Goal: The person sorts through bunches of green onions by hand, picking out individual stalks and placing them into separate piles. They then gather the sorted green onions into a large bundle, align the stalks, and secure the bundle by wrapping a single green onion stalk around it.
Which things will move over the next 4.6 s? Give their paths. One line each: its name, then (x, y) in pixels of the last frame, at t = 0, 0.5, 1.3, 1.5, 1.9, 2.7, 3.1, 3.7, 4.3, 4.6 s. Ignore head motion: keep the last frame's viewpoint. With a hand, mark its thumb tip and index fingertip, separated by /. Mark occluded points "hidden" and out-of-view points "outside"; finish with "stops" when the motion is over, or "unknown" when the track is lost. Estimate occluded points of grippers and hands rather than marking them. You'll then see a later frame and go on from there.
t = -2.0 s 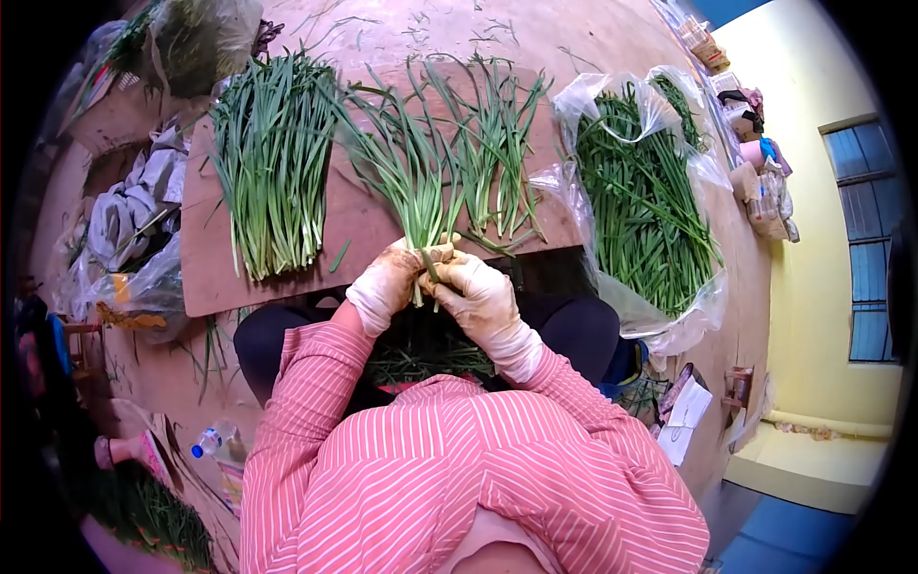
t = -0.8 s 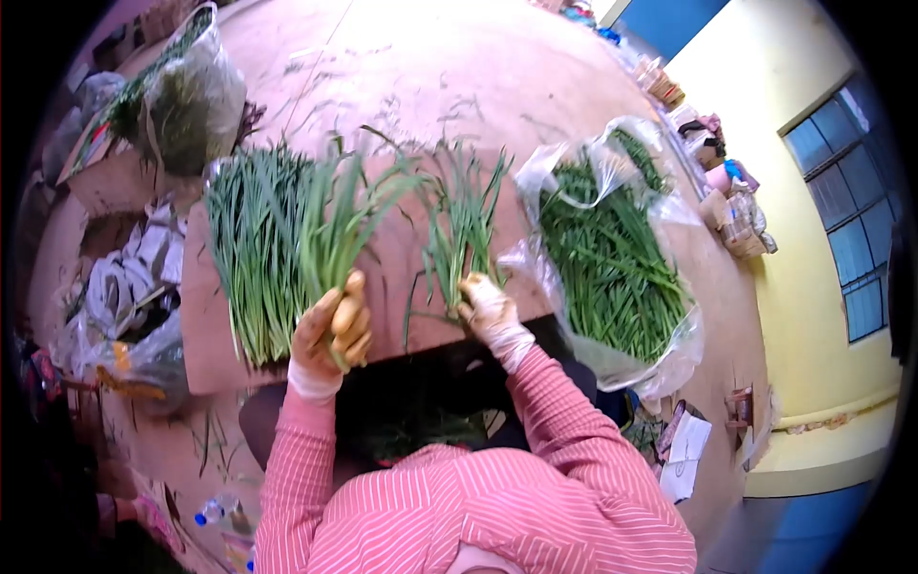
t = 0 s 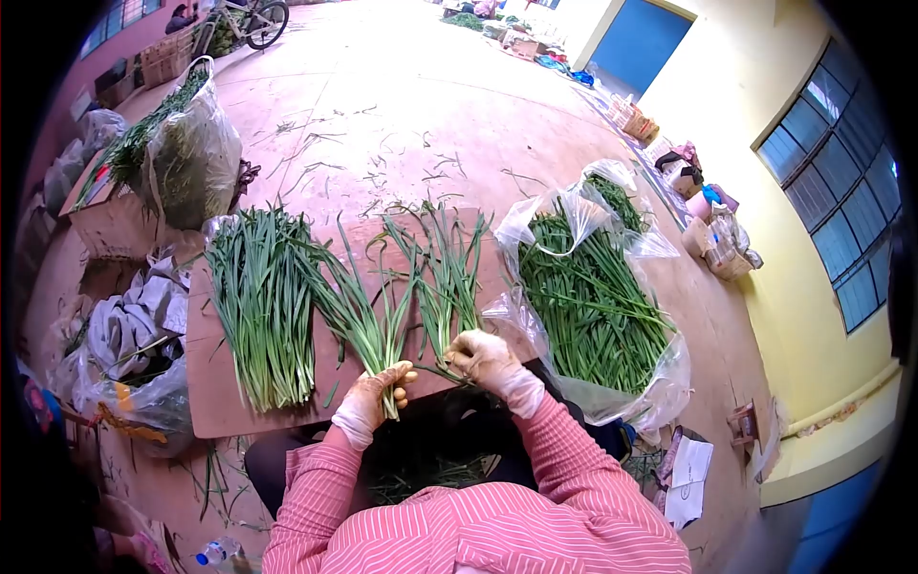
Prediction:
leafy green onion stalk: hidden hidden hidden hidden hidden hidden (459, 311) (477, 291) (444, 308) (396, 324)
right hand: (449, 356)/(456, 352) (406, 464)/(409, 463) (436, 321)/(454, 322) (444, 311)/(457, 313) (470, 325)/(458, 335) (394, 401)/(398, 421) (464, 370)/(469, 365) (506, 336)/(497, 339) (457, 374)/(451, 370) (409, 407)/(410, 392)

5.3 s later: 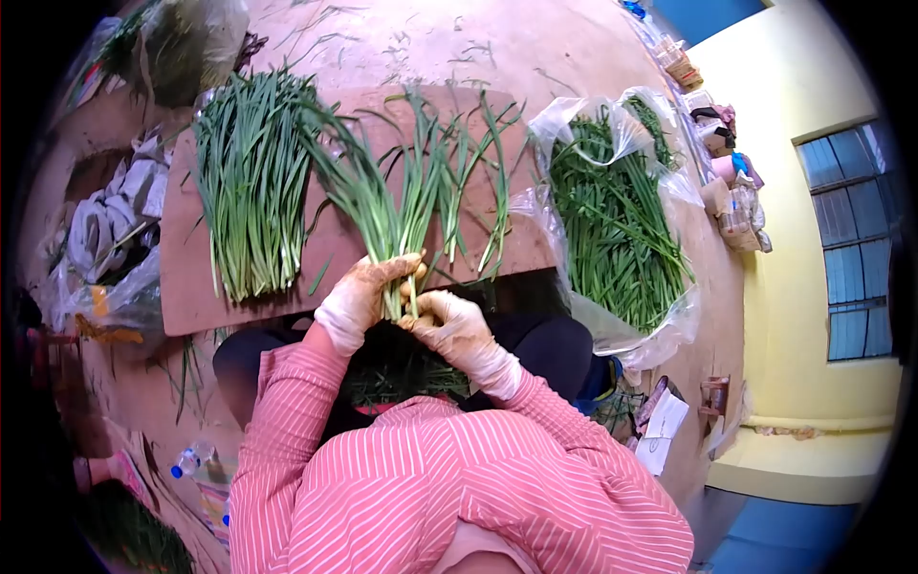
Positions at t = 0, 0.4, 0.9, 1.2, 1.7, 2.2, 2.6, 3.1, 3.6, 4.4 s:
small bunch of green onions: (383, 210) (381, 200) (381, 198) (390, 200) (358, 182) (363, 198) (363, 192) (370, 202) (386, 206) (363, 191)
leafy green onion stalk: (417, 201) (414, 188) (424, 186) (430, 185) hidden hidden hidden hidden hidden hidden
pale-stemmed green onion stalk: hidden hidden hidden hidden (456, 200) (456, 200) (471, 170) (395, 175) hidden hidden
left hand: (408, 260)/(422, 253) (408, 253)/(415, 247) (396, 245)/(413, 244) (396, 250)/(416, 248) (386, 228)/(395, 223) (386, 237)/(397, 238) (386, 226)/(396, 228) (393, 236)/(403, 235) (412, 251)/(419, 245) (383, 236)/(394, 231)
right hand: (403, 324)/(414, 311) (413, 378)/(413, 371) (447, 319)/(458, 317) (412, 268)/(411, 232) (443, 286)/(444, 272) (469, 243)/(473, 247) (474, 226)/(474, 233) (441, 269)/(447, 277) (425, 279)/(407, 287) (407, 256)/(432, 253)

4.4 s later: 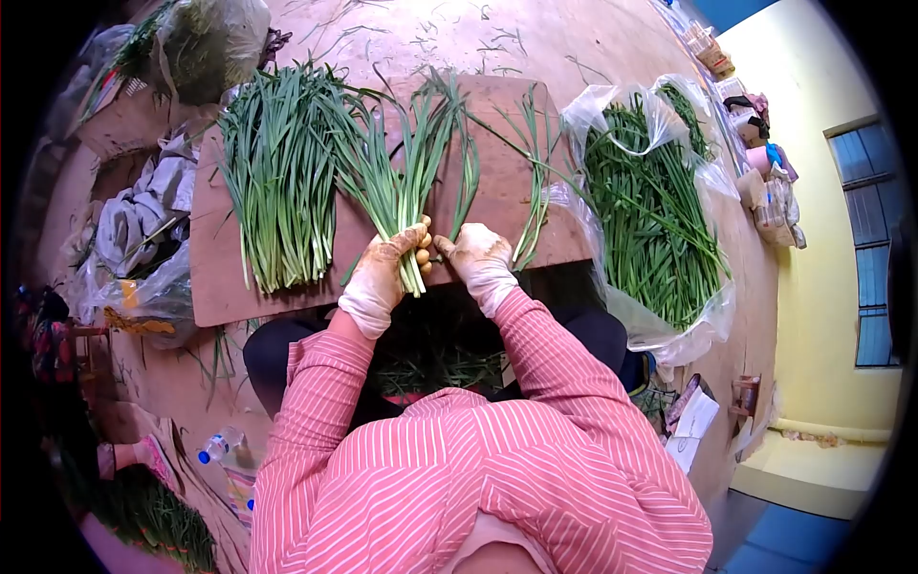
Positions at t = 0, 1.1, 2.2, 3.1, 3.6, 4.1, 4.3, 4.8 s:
small bunch of green onions: (393, 182) (395, 189) (414, 188) (429, 199) (432, 205) (435, 216) (431, 157) (409, 127)
thin green onion stalk: (468, 179) (465, 214) (453, 179) hidden hidden hidden hidden hidden
left hand: (415, 228)/(426, 222) (416, 229)/(425, 225) (443, 245)/(446, 242) (452, 249)/(462, 260) (460, 256)/(472, 265) (445, 243)/(471, 237) (481, 232)/(487, 204) (407, 170)/(450, 167)
right hand: (440, 247)/(465, 244) (470, 291)/(475, 286) (453, 285)/(441, 297) (471, 289)/(439, 307) (461, 287)/(446, 297) (440, 371)/(450, 387) (432, 324)/(427, 299) (396, 223)/(387, 212)

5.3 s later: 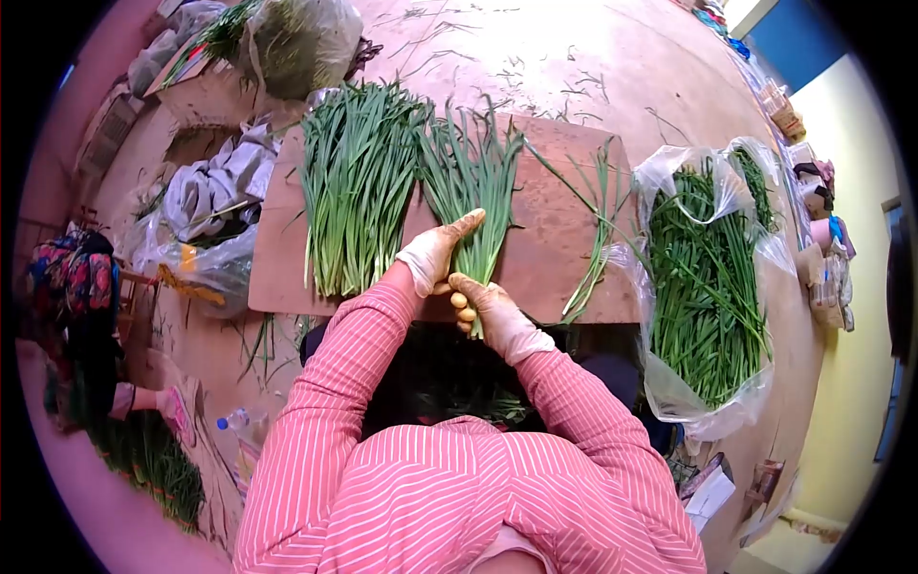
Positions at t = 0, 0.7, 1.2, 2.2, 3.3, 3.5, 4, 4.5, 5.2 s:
small bunch of green onions: (476, 208) (435, 181) (416, 174) (413, 284) (487, 190) (500, 202) (506, 210) (509, 213) (491, 211)
left hand: (476, 218)/(483, 235) (469, 223)/(449, 202) (440, 191)/(421, 175) (448, 354)/(457, 364) (314, 222)/(313, 162) (325, 228)/(311, 185) (315, 216)/(311, 234) (310, 218)/(304, 231) (326, 214)/(319, 231)
right hand: (458, 277)/(449, 290) (455, 294)/(467, 279) (437, 320)/(445, 320) (419, 391)/(417, 405) (485, 191)/(477, 189) (497, 194)/(486, 191) (502, 195)/(494, 193) (496, 202)/(492, 202) (471, 218)/(505, 209)

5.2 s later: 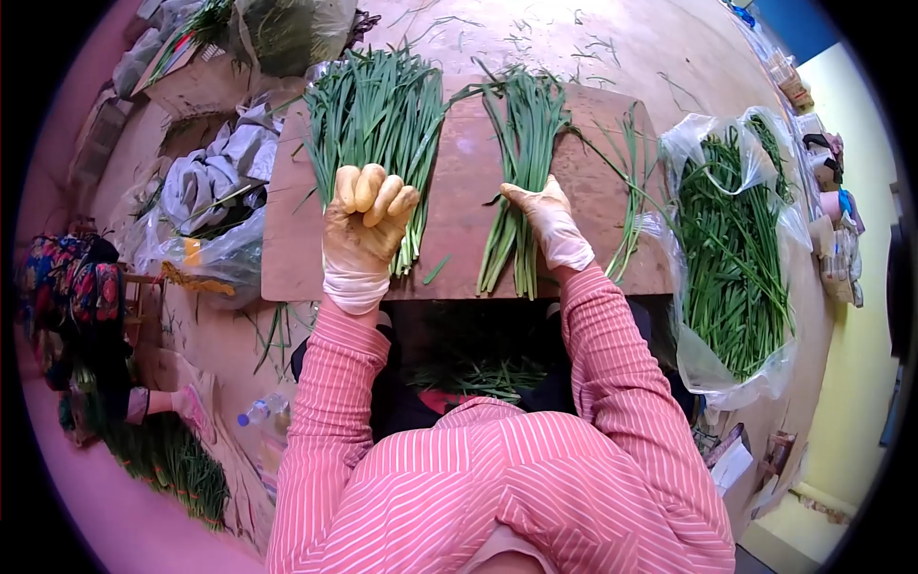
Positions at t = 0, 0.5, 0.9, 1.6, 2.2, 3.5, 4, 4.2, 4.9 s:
right hand: (503, 187)/(535, 177) (569, 159)/(591, 114) unknown

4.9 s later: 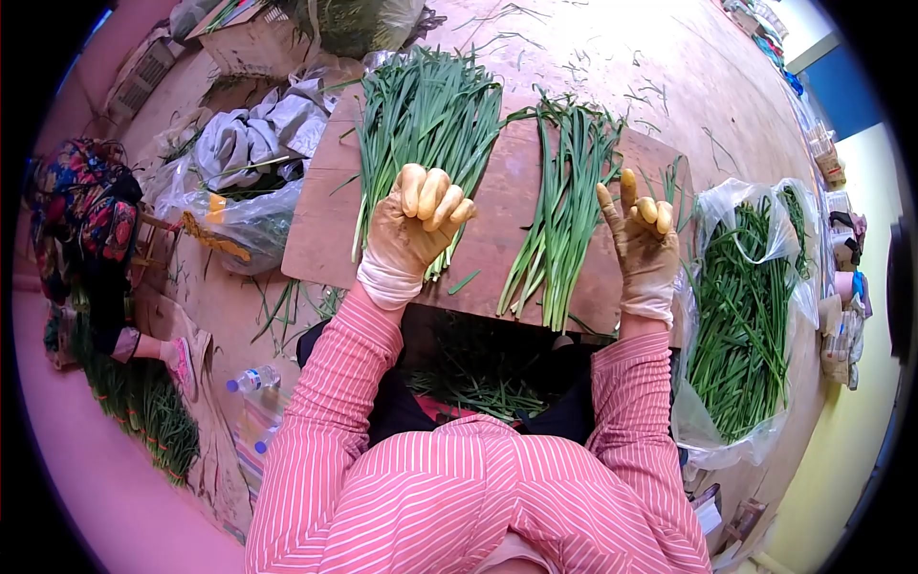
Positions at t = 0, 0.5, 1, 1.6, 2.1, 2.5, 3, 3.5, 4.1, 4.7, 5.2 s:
small bunch of green onions: (567, 210) (567, 210) (567, 210) (567, 210) (567, 210) (567, 210) (562, 214) (563, 217) (549, 213) (563, 231) (538, 149)
left hand: (415, 193)/(404, 211) (412, 197)/(403, 211) (421, 199)/(404, 214) (424, 195)/(406, 213) (432, 193)/(406, 213) (426, 195)/(406, 212) (419, 189)/(429, 193) (543, 264)/(532, 251) (542, 265)/(569, 264) (555, 331)/(545, 328) (422, 203)/(385, 138)
right hand: (674, 216)/(662, 228) (675, 211)/(661, 229) (669, 207)/(668, 227) (672, 208)/(664, 228) (674, 207)/(662, 228) (667, 209)/(663, 230) (530, 230)/(612, 216) (538, 237)/(595, 217) (516, 281)/(580, 233) (557, 224)/(546, 222) (529, 115)/(513, 108)

